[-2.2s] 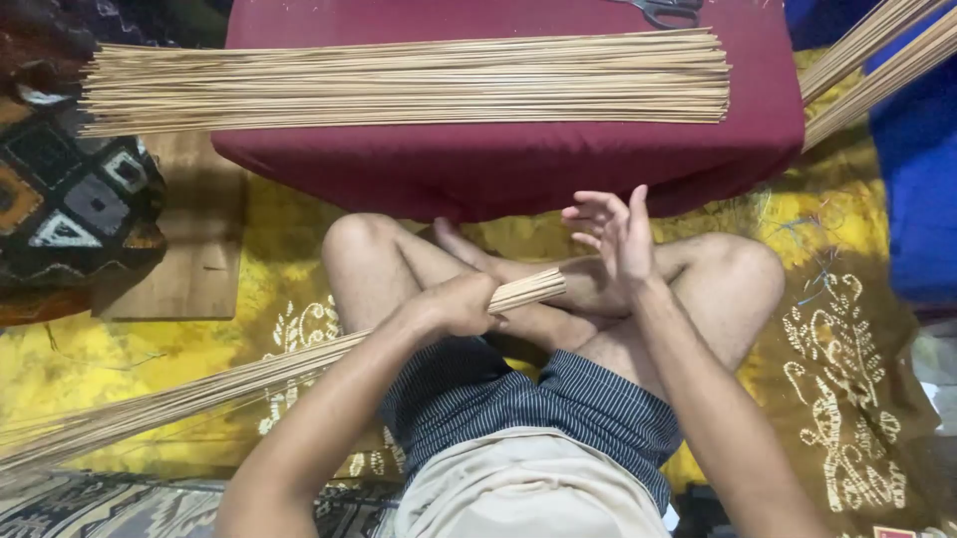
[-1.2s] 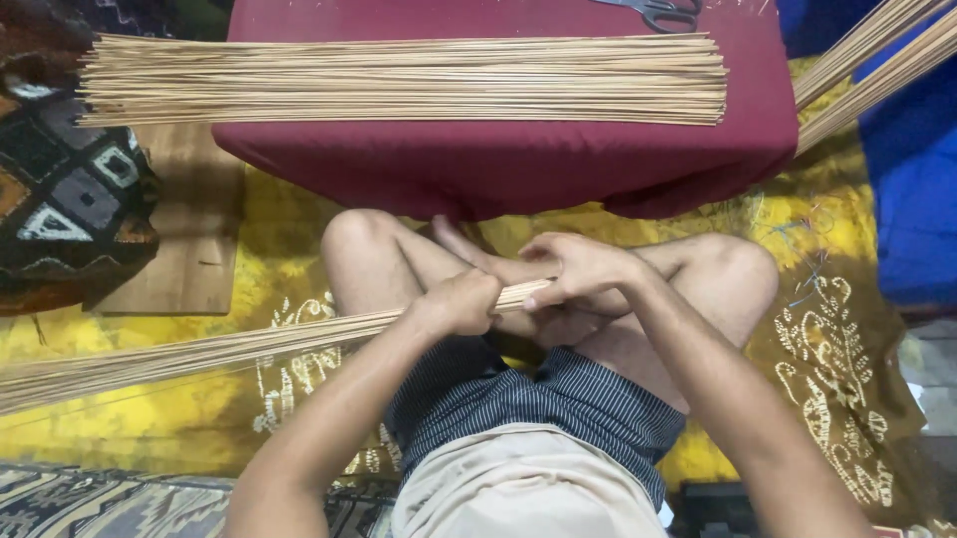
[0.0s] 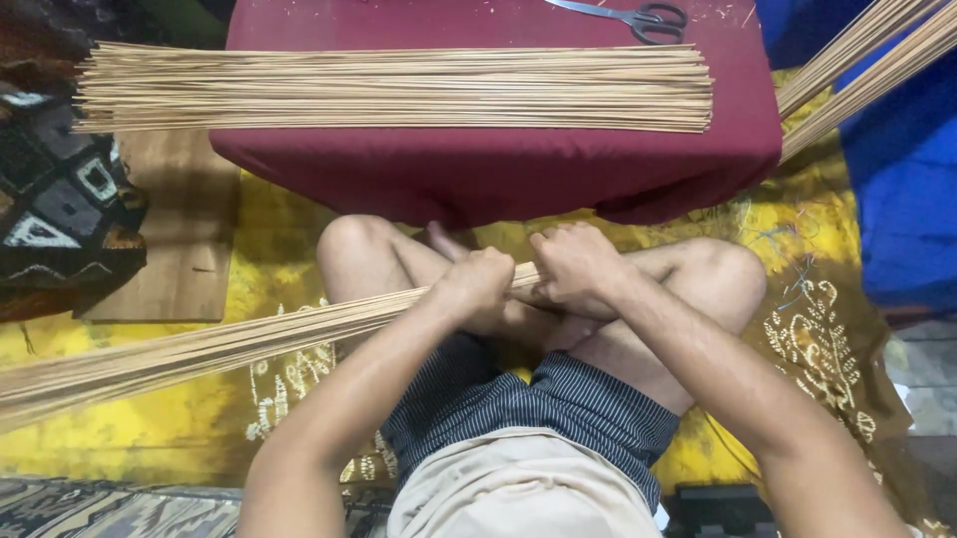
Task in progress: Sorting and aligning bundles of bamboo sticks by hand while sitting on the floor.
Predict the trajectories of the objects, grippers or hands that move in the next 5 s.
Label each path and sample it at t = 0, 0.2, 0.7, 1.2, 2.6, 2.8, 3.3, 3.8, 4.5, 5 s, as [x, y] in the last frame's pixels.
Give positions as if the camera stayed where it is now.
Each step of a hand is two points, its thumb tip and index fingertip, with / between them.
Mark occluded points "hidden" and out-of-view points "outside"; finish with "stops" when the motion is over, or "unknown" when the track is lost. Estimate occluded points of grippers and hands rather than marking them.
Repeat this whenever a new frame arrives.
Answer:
bundle of bamboo sticks: [277, 335] [274, 328] [274, 344] [275, 337] [274, 333] [274, 349] [271, 353] [273, 361] [273, 330] [274, 354]
left hand: [503, 306]/[495, 295] [497, 285]/[498, 286] [496, 301]/[502, 317] [493, 286]/[498, 289] [509, 304]/[501, 274] [521, 303]/[493, 282] [501, 308]/[497, 298] [503, 300]/[489, 289] [499, 292]/[500, 285] [512, 304]/[495, 310]
right hand: [545, 289]/[551, 257] [546, 297]/[558, 283] [549, 262]/[553, 257] [541, 305]/[559, 284] [544, 286]/[554, 279] [543, 270]/[548, 261] [538, 302]/[546, 275] [519, 280]/[538, 263] [538, 306]/[550, 286] [542, 255]/[546, 257]

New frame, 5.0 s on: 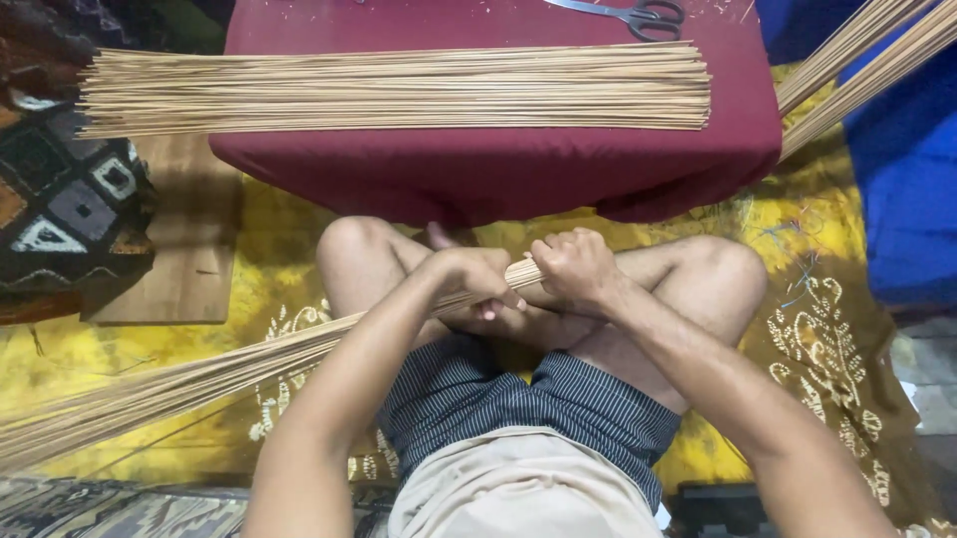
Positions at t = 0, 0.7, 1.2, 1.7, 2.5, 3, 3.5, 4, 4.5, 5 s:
bundle of bamboo sticks: [277, 356] [275, 324] [277, 363] [274, 338] [278, 353] [283, 359] [277, 377] [290, 373] stops
left hand: [513, 306]/[496, 312] [499, 288]/[496, 274] [510, 305]/[493, 313] [494, 282]/[496, 278] [484, 291]/[476, 278] [500, 312]/[488, 298] [448, 281]/[429, 245] [447, 276]/[447, 266] [454, 277]/[452, 261] [453, 277]/[448, 269]
right hand: [544, 256]/[548, 259] [533, 298]/[555, 277] [544, 265]/[548, 262] [542, 288]/[555, 273] [567, 217]/[551, 212] [576, 191]/[522, 213] [540, 178]/[539, 163] [555, 73]/[550, 74] [548, 70]/[550, 70] [561, 105]/[560, 102]

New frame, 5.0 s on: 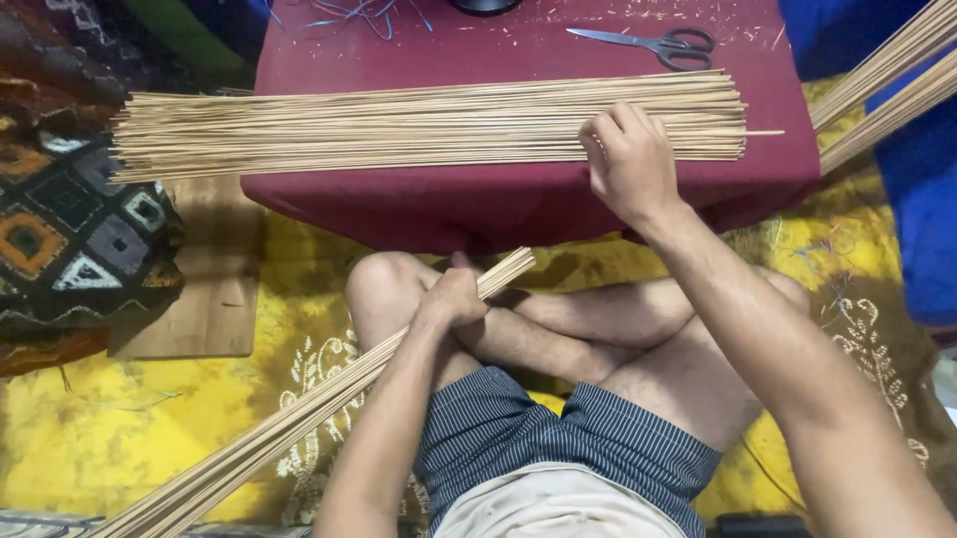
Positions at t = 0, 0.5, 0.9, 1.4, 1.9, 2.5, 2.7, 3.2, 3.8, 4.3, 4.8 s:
bundle of bamboo sticks: [311, 409] [293, 416] [297, 403] [278, 429] [391, 436] [405, 433] [403, 436] [405, 430] [319, 428] [296, 383] [292, 359]
single bamboo stick: [471, 134] [446, 255] [374, 340] [361, 364] [422, 409] [428, 429] [426, 431] hidden hidden hidden hidden
left hand: [476, 308]/[470, 298] [484, 331]/[466, 314] [493, 318]/[481, 303] [486, 329]/[459, 310] [529, 307]/[508, 304] [537, 332]/[513, 321] [537, 336]/[513, 321] [537, 327]/[513, 326] [553, 360]/[529, 341] [529, 364]/[511, 346] [549, 384]/[531, 376]
right hand: [587, 139]/[586, 136] [588, 265]/[581, 259] [550, 309]/[542, 302] [629, 247]/[632, 231] [562, 279]/[573, 255] [557, 282]/[568, 263] [555, 281]/[567, 263] [555, 278]/[570, 262] [620, 228]/[555, 245] [638, 220]/[578, 236] [557, 284]/[548, 272]

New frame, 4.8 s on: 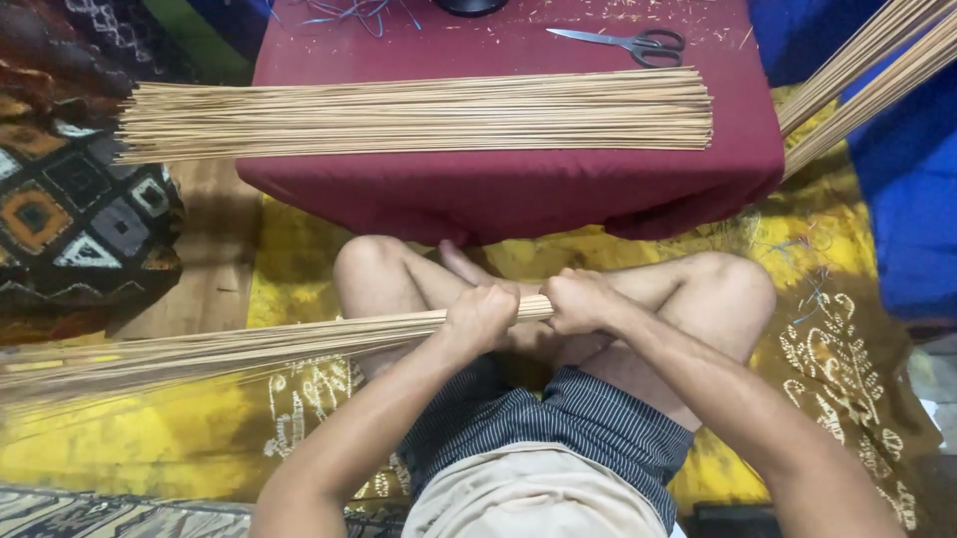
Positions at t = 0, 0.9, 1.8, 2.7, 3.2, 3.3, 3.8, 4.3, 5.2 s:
bundle of bamboo sticks: [284, 342] [289, 356] [293, 363] [291, 367] [290, 362] [286, 356] [290, 370] [301, 368] [312, 367]
left hand: [533, 371]/[517, 364] [508, 332]/[502, 323] [514, 329]/[493, 330] [526, 338]/[503, 310] [511, 341]/[501, 330] [515, 335]/[505, 319] [513, 342]/[498, 324] [503, 313]/[496, 308] [512, 317]/[495, 317]
right hand: [539, 272]/[534, 263] [555, 322]/[558, 288] [560, 295]/[563, 285] [557, 306]/[560, 291] [550, 334]/[554, 302] [547, 337]/[551, 311] [543, 313]/[548, 297] [602, 231]/[560, 246] [596, 240]/[531, 257]

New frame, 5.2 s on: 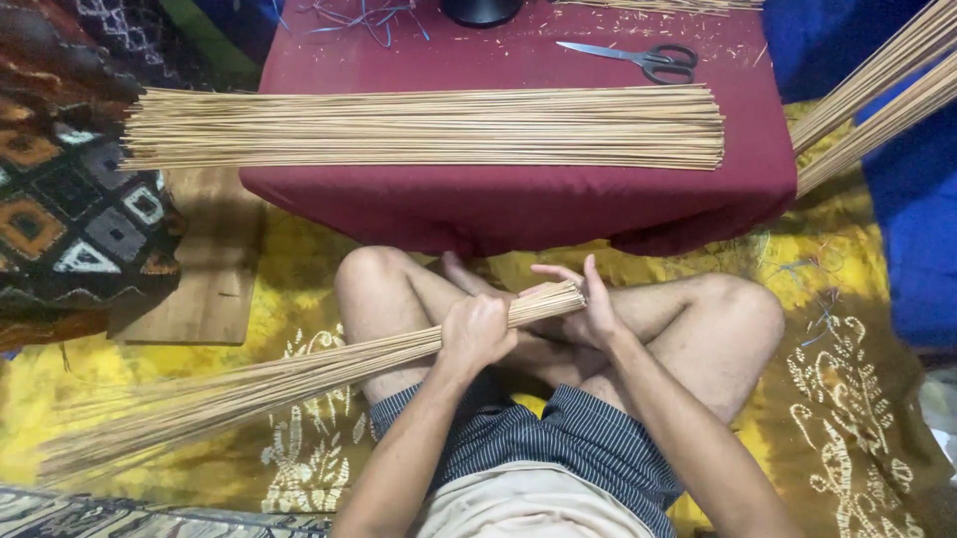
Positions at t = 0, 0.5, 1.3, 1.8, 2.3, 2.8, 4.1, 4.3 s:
bundle of bamboo sticks: [307, 374] [295, 370] [299, 372] [289, 366] [291, 368] [291, 371] [292, 382] [289, 370]
left hand: [510, 327]/[494, 326] [511, 338]/[495, 329] [509, 344]/[496, 334] [505, 350]/[495, 343] [510, 346]/[499, 338] [508, 338]/[499, 330] [525, 350]/[504, 332] [510, 349]/[492, 333]
right hand: [598, 252]/[532, 266] [630, 227]/[564, 233] [634, 229]/[558, 234] [628, 234]/[551, 246] [549, 373]/[556, 337] [555, 336]/[561, 325] [606, 233]/[540, 251] [634, 220]/[560, 234]

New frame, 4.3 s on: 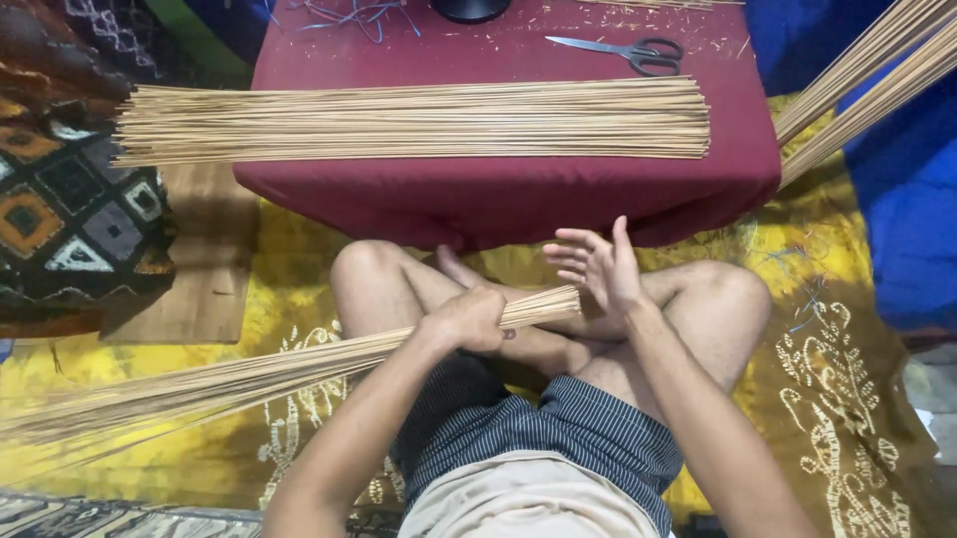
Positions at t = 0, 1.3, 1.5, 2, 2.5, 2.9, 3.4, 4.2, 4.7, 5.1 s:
bundle of bamboo sticks: [292, 368] [281, 337] [282, 350] [280, 347] [286, 352] [283, 354] [288, 347] [278, 362] [279, 349] [279, 348]
left hand: [510, 345]/[492, 329] [500, 316]/[492, 324] [502, 323]/[501, 316] [502, 333]/[489, 315] [491, 323]/[480, 315] [483, 324]/[475, 313] [495, 335]/[490, 328] [510, 333]/[496, 319] [504, 336]/[501, 321] [511, 325]/[506, 309]
right hand: [629, 215]/[557, 231] [564, 297]/[559, 285] [557, 321]/[553, 282] [636, 217]/[576, 222] [700, 186]/[621, 189] [677, 191]/[604, 198] [547, 313]/[537, 280] [547, 313]/[556, 297] [552, 328]/[558, 297] [556, 318]/[561, 307]

